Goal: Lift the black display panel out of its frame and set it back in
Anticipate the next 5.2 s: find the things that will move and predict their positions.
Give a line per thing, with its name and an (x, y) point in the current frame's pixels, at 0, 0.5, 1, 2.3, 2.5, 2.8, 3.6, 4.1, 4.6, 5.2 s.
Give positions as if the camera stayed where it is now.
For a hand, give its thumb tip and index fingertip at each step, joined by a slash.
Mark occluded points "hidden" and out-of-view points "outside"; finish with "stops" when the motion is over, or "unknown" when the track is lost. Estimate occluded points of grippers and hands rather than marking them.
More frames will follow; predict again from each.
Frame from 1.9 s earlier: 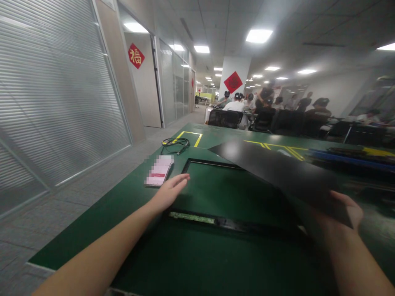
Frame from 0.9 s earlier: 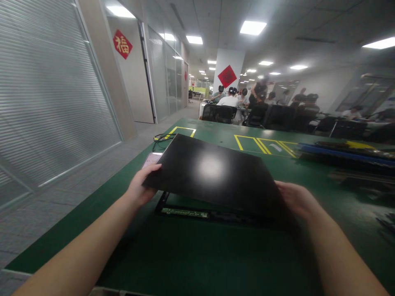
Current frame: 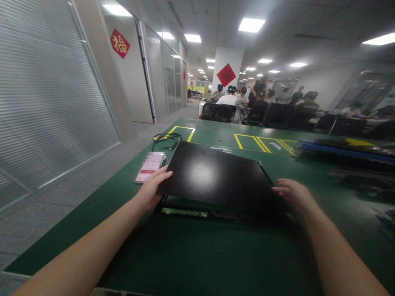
left hand: (176, 174)/(179, 165) (179, 177)/(182, 169) (181, 178)/(182, 169) (180, 178)/(178, 170) (180, 178)/(178, 170) (180, 178)/(178, 170) (181, 178)/(179, 170) (181, 179)/(180, 170) (182, 179)/(180, 169) (180, 181)/(177, 174)
right hand: (277, 183)/(277, 181) (279, 183)/(280, 183) (277, 184)/(277, 185) (276, 188)/(274, 191) stops

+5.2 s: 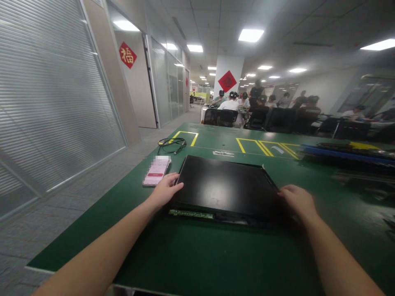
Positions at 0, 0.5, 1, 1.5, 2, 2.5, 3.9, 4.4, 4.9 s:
left hand: (186, 184)/(183, 177) (185, 189)/(183, 185) (182, 188)/(183, 183) (182, 189)/(183, 183) (182, 189)/(183, 183) (183, 195)/(185, 183) (184, 200)/(188, 186) (179, 189)/(184, 181) (176, 186)/(184, 177)

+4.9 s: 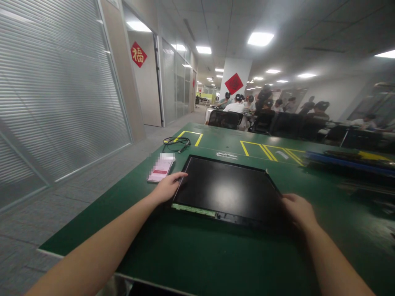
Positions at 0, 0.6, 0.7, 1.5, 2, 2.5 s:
left hand: (180, 184)/(188, 176) (187, 182)/(183, 172) (188, 184)/(183, 172) (190, 183)/(188, 170) (190, 182)/(191, 170) (190, 180)/(192, 168)

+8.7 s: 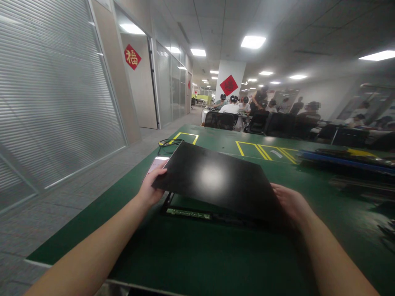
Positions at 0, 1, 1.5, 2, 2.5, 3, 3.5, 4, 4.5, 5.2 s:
black display panel: (217, 180) (223, 184) (224, 185) (224, 185) (223, 185) (224, 186) (223, 186) (224, 186) (224, 190) (224, 190)
left hand: (169, 170)/(174, 160) (182, 179)/(184, 168) (184, 180)/(186, 169) (184, 180)/(186, 169) (184, 180)/(185, 172) (185, 181)/(184, 173) (184, 182)/(183, 174) (182, 180)/(182, 172) (181, 189)/(181, 182) (182, 190)/(181, 183)
right hand: (273, 190)/(268, 184) (277, 189)/(276, 186) unknown

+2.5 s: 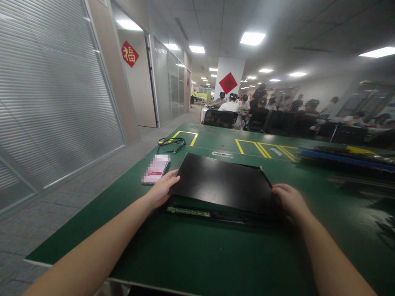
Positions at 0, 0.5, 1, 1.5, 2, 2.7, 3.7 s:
left hand: (184, 179)/(184, 171) (184, 180)/(184, 172) (183, 180)/(183, 172) (182, 178)/(182, 171) (180, 187)/(181, 180) (181, 188)/(181, 181) (179, 206)/(188, 193)

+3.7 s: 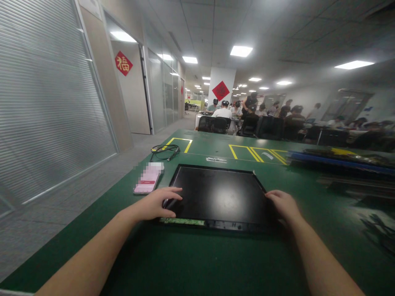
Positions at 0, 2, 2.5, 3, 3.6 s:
left hand: (174, 216)/(183, 201) (171, 189)/(171, 179) (174, 188)/(170, 179) (177, 188)/(178, 185) (179, 193)/(181, 182)

